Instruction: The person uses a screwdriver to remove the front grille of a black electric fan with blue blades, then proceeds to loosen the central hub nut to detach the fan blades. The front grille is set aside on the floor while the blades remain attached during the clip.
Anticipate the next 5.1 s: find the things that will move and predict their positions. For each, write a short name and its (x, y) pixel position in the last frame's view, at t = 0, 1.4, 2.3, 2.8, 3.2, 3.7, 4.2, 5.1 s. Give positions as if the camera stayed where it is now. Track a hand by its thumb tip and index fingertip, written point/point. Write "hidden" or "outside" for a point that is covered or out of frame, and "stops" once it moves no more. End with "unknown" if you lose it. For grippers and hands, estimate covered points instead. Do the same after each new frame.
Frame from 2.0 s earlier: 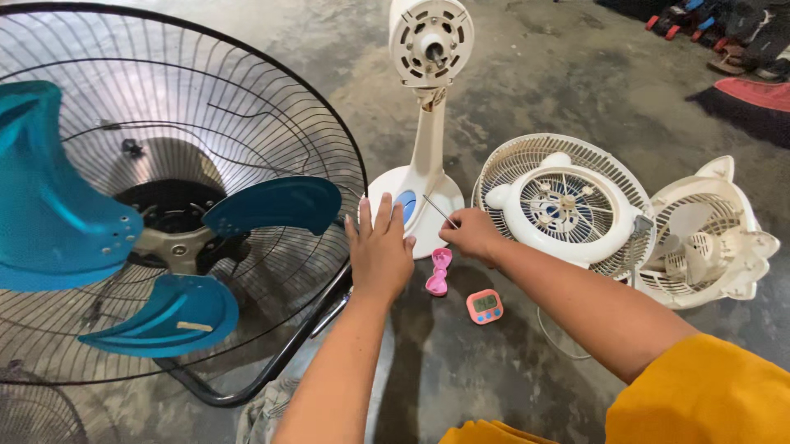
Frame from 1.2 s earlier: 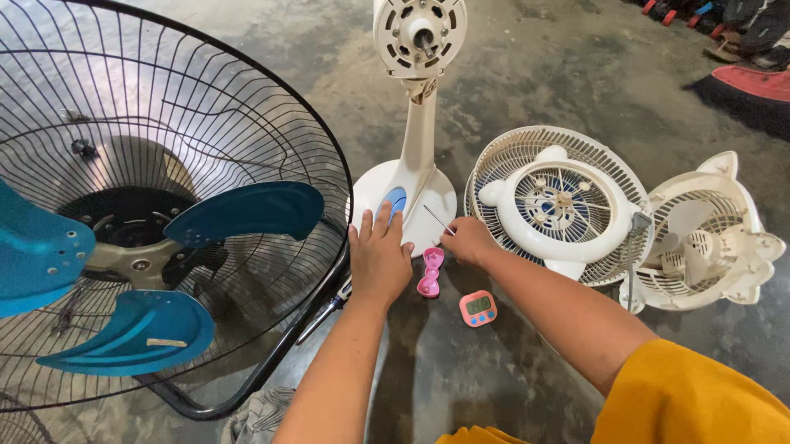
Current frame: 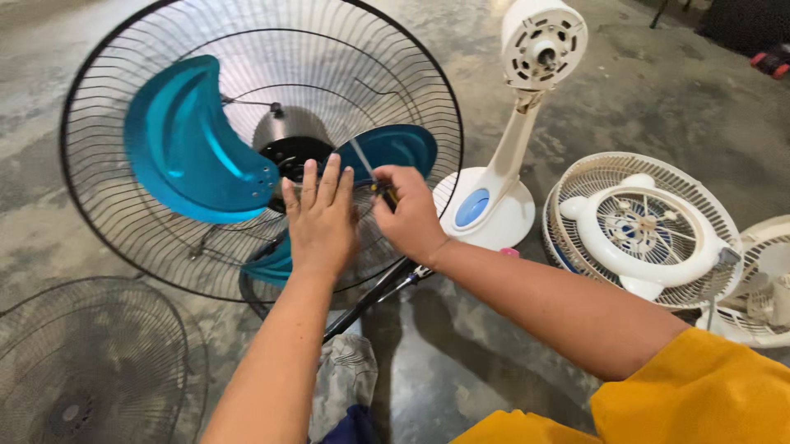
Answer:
yellow and black screwdriver: (375, 181) (314, 210) (309, 205) stops
blue three-blade fan rotor: (296, 191) (311, 200) stops
left hand: (353, 208)/(348, 170) (201, 207)/(191, 194) stops
right hand: (379, 198)/(379, 175) (323, 220)/(318, 208) stops

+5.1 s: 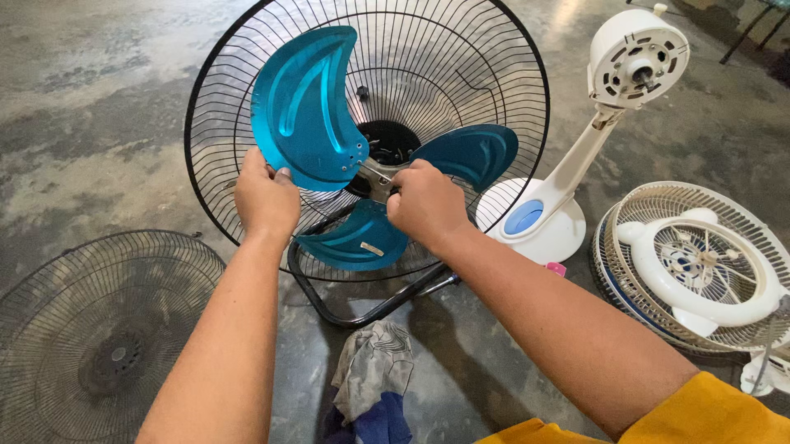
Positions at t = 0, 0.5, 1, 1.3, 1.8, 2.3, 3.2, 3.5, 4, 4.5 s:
yellow and black screwdriver: (393, 183) (389, 178) (392, 182) (376, 173) (383, 178) (403, 188) (400, 184) (398, 184) (395, 180) (379, 173)
left hand: (286, 173)/(278, 161) (285, 172)/(274, 159) (285, 172)/(272, 157) (288, 171)/(275, 153) (287, 171)/(276, 155) (288, 171)/(281, 152) (287, 169)/(281, 152) (288, 170)/(283, 153) (285, 168)/(278, 147) (285, 167)/(280, 143)

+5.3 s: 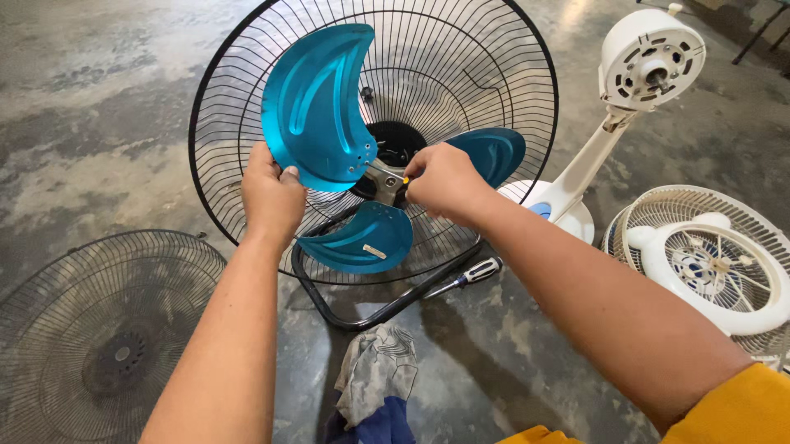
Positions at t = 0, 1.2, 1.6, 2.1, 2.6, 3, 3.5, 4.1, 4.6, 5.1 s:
right hand: (412, 189)/(404, 174) (410, 195)/(411, 175) (413, 196)/(406, 161) (421, 188)/(406, 164) (422, 192)/(419, 168) (408, 200)/(399, 185) (417, 190)/(422, 191) (429, 198)/(417, 175) (417, 193)/(409, 173) (405, 184)/(411, 173)

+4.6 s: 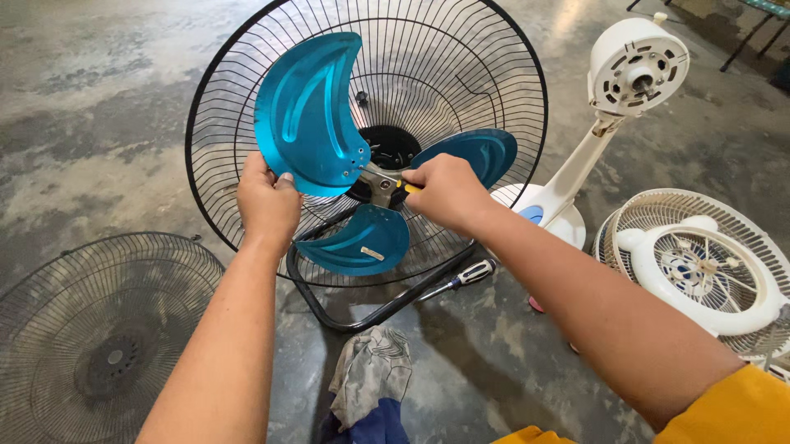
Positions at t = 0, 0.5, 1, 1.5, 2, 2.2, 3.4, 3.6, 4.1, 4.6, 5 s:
right hand: (410, 196)/(402, 177) (398, 188)/(404, 177) (409, 197)/(412, 182) (419, 201)/(414, 200) (411, 204)/(403, 180) (404, 194)/(403, 184) (400, 195)/(403, 189) (407, 191)/(406, 185) (395, 193)/(393, 177) (398, 186)/(411, 193) (396, 194)/(402, 183)

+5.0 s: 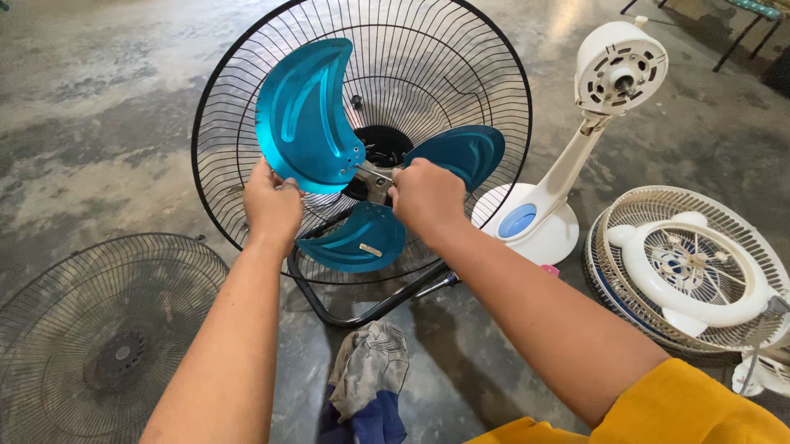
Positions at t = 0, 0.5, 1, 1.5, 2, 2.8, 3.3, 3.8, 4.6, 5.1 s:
right hand: (390, 191)/(396, 181) (400, 197)/(395, 192) (398, 195)/(391, 178) (403, 176)/(403, 169) (389, 184)/(391, 188) (400, 192)/(391, 170) (400, 183)/(409, 195) (396, 195)/(392, 183) (387, 194)/(390, 188) (402, 199)/(403, 194)

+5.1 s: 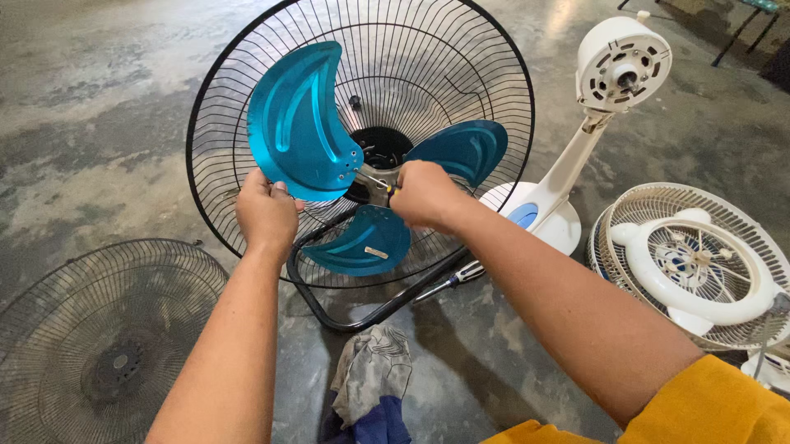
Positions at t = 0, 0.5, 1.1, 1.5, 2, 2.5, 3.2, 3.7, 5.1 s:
yellow and black screwdriver: (389, 189) (385, 191) (390, 185) (387, 185) (393, 187) (399, 192) (397, 184) (396, 181) (381, 160)
right hand: (401, 202)/(402, 196) (399, 211)/(381, 182) (393, 186)/(392, 193) (396, 207)/(385, 178) (400, 204)/(389, 189) (397, 193)/(405, 196) (405, 193)/(398, 173) (405, 172)/(422, 190) (365, 171)/(373, 171)

